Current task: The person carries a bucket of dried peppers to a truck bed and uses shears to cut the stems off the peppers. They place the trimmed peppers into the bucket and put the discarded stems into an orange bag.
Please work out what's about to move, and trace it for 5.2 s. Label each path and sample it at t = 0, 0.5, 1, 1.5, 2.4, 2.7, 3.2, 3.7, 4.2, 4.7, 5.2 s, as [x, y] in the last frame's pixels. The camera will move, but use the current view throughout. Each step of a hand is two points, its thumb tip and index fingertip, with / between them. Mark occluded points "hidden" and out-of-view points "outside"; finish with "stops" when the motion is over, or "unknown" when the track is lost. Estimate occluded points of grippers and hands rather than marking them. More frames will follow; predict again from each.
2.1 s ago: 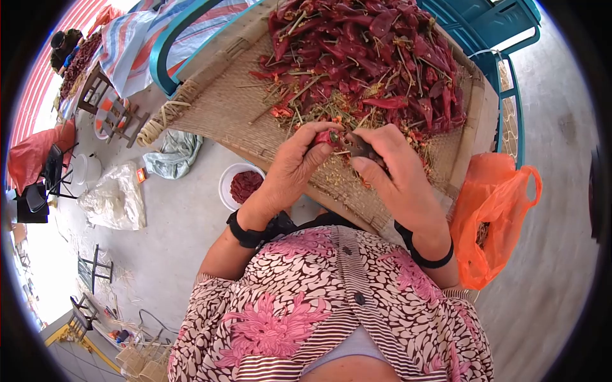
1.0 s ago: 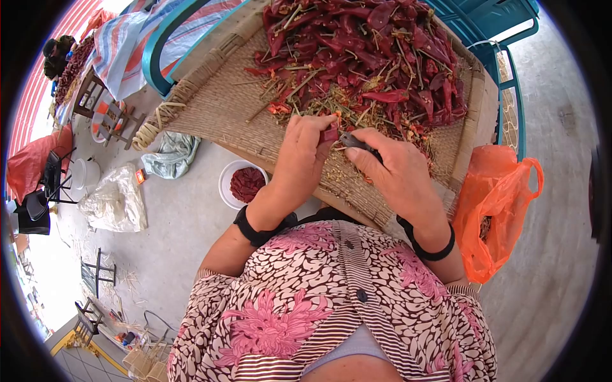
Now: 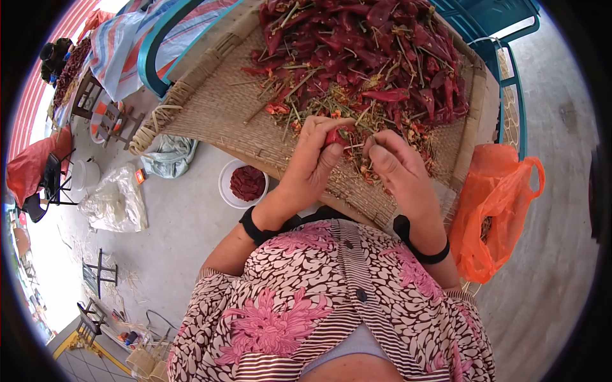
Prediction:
small blue-handled shears: [371, 148] [365, 145] [368, 147] [358, 152] [372, 167] [373, 168] [400, 154] [396, 140] [388, 143] [417, 91] [403, 121]
dried red pepper: [333, 138] [332, 135] [336, 134] [343, 140] [349, 144] [352, 145] [343, 173] [245, 197] [231, 188] hidden hidden
dried red pepper: [387, 95] [387, 95] [387, 95] [387, 95] [387, 95] [387, 95] [387, 95] [387, 95] [387, 95] [385, 96] [346, 111]
left hand: [344, 146]/[348, 117] [335, 139]/[335, 131] [337, 141]/[340, 130] [335, 148]/[340, 136] [340, 153]/[345, 140] [343, 151]/[348, 140] [339, 167]/[354, 160] [245, 201]/[247, 197] [232, 190]/[232, 186] [223, 187]/[223, 183] [283, 192]/[289, 165]
right hand: [374, 147]/[365, 154] [358, 155]/[363, 144] [359, 155]/[364, 148] [360, 146]/[352, 161] [370, 143]/[359, 163] [377, 145]/[360, 162] [403, 136]/[386, 150] [388, 144]/[400, 122] [388, 152]/[392, 132] [403, 90]/[408, 87] [382, 111]/[377, 100]

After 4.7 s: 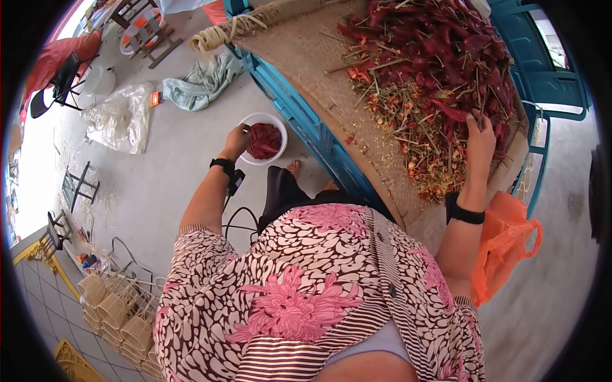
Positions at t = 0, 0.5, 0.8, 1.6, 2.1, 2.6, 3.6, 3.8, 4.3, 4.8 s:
small blue-handled shears: [479, 121] [480, 140] [468, 157] [473, 154] [462, 154] [482, 140] [456, 161] [465, 164] [443, 167] [470, 164]
dried red pepper: [451, 112] [438, 108] [438, 123] [445, 145] [426, 145] [272, 131] hidden hidden hidden hidden
dried red pepper: hidden hidden hidden hidden hidden hidden [451, 136] [445, 139] [421, 155] [415, 162]
left hand: [249, 133]/[249, 129] [371, 152]/[384, 129] [448, 133]/[452, 112] [451, 127]/[448, 151] [430, 139]/[434, 144] [274, 136]/[276, 127] [458, 151]/[459, 113] [446, 157]/[451, 122] [429, 145]/[432, 135] [427, 155]/[427, 152]
right hand: [470, 115]/[472, 114] [467, 124]/[469, 113] [456, 140]/[462, 128] [471, 138]/[462, 133] [454, 145]/[457, 137] [480, 144]/[488, 142] [454, 154]/[451, 141] [464, 150]/[459, 136] [437, 143]/[443, 136] [463, 144]/[455, 146]

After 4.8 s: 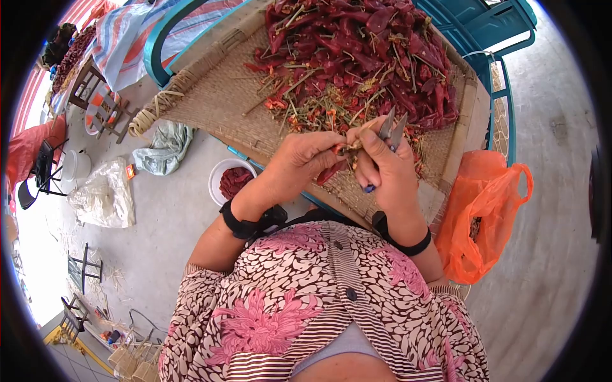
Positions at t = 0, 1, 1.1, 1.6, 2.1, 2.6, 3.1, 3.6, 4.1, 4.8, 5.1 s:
small blue-handled shears: [385, 145] [361, 146] [363, 141] [365, 148] [428, 127] [442, 106] [452, 130] [439, 119] [415, 117] [396, 138] [397, 137]
dried red pepper: [331, 167] [328, 134] [329, 133] [333, 143] [254, 189] [219, 179] hidden hidden hidden hidden hidden
dried red pepper: hidden hidden hidden hidden hidden hidden [457, 98] [428, 88] [374, 103] [351, 108] [350, 122]
left hand: [343, 155]/[345, 152] [333, 154]/[336, 119] [333, 152]/[336, 121] [330, 151]/[340, 137] [254, 194]/[257, 189] [220, 179]/[221, 174] [229, 177]/[233, 180] [369, 121]/[373, 108] [373, 109]/[378, 93] [360, 113]/[359, 105] [360, 125]/[364, 124]
right hand: [369, 130]/[363, 136] [353, 157]/[362, 131] [355, 152]/[364, 128] [351, 159]/[354, 144] [419, 122]/[424, 123] [435, 105]/[444, 104] [456, 106]/[457, 109] [432, 101]/[434, 99] [389, 109]/[393, 97] [378, 114]/[380, 109] [387, 113]/[383, 120]

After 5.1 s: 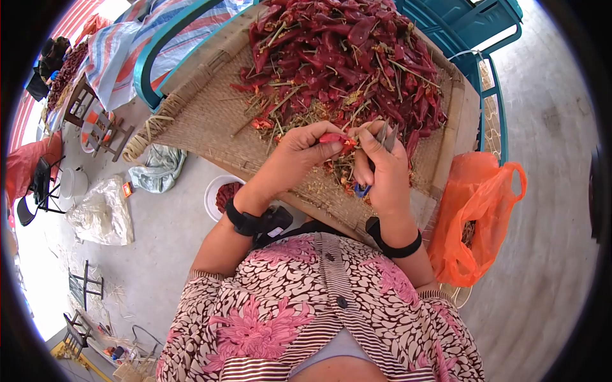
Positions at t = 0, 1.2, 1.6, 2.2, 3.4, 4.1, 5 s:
small blue-handled shears: [379, 153] [415, 145] [420, 144] [423, 143] [332, 153] [338, 186] [362, 135]
dried red pepper: [332, 140] [230, 204] [215, 202] hidden hidden hidden hidden
dried red pepper: hidden hidden hidden [409, 153] [313, 139] [312, 164] [219, 199]
left hand: [342, 143]/[346, 141] [226, 211]/[230, 208] [213, 205]/[214, 202] [229, 206]/[231, 206] [317, 140]/[322, 137] [308, 171]/[321, 162] [220, 202]/[221, 195]
right hand: [368, 130]/[364, 137] [398, 141]/[410, 138] [413, 145]/[425, 141] [411, 140]/[418, 143] [323, 134]/[326, 129] [340, 136]/[330, 140] [349, 135]/[365, 133]

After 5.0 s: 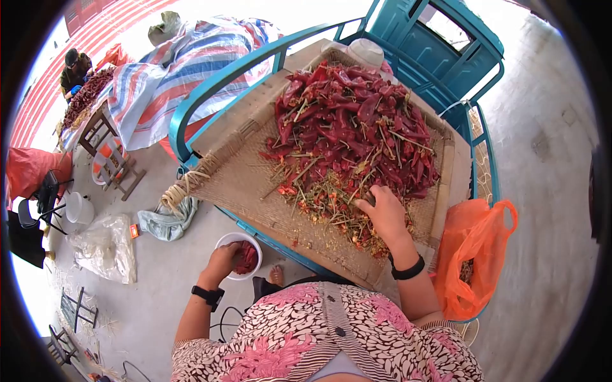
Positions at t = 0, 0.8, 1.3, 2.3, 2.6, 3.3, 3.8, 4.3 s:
small blue-handled shears: [370, 200] [383, 212] [393, 222] [366, 229] [361, 226] [355, 226] [356, 230] [360, 234]
dried red pepper: hidden [375, 125] [373, 199] [331, 219] [331, 216] [332, 222] [327, 220] [332, 228]
left hand: [241, 255]/[241, 250] [251, 267]/[251, 253] [371, 222]/[378, 184] [335, 225]/[335, 217] [331, 222]/[331, 214] [331, 231]/[332, 221] [332, 230]/[331, 218] [335, 236]/[337, 225]
right hand: [360, 200]/[373, 198] [378, 115]/[380, 119] [389, 190]/[385, 203] [369, 242]/[370, 215] [366, 238]/[367, 213] [355, 237]/[352, 229] [358, 239]/[350, 232] [357, 246]/[356, 226]

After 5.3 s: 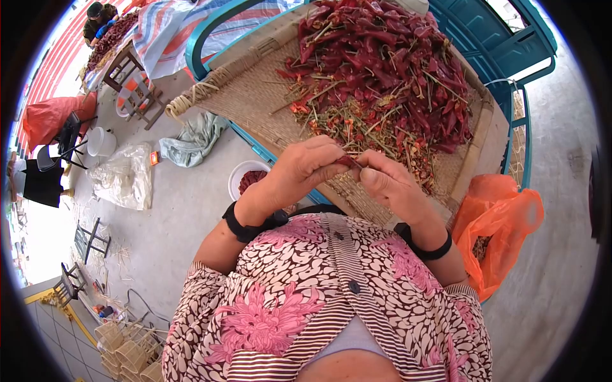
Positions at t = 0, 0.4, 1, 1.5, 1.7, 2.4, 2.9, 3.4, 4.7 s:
small blue-handled shears: [363, 170] [373, 180] [363, 168] [373, 178] [394, 167] [371, 174] [371, 175] [373, 192] [393, 179]
dried red pepper: [344, 161] [345, 156] [348, 165] [358, 174] [352, 164] [344, 165] [347, 165] [348, 173] [337, 167]
left hand: [341, 172]/[342, 160] [344, 165]/[346, 156] [349, 177]/[349, 170] [355, 182]/[352, 176] [352, 177]/[356, 170] [340, 169]/[344, 161] [345, 166]/[351, 163] [339, 170]/[348, 168] [334, 165]/[342, 168]
right hand: [364, 169]/[357, 177] [376, 164]/[357, 176] [357, 181]/[361, 165] [378, 157]/[364, 176] [400, 143]/[381, 158] [363, 189]/[371, 163] [358, 182]/[362, 167] [377, 174]/[361, 203] [393, 166]/[376, 168]

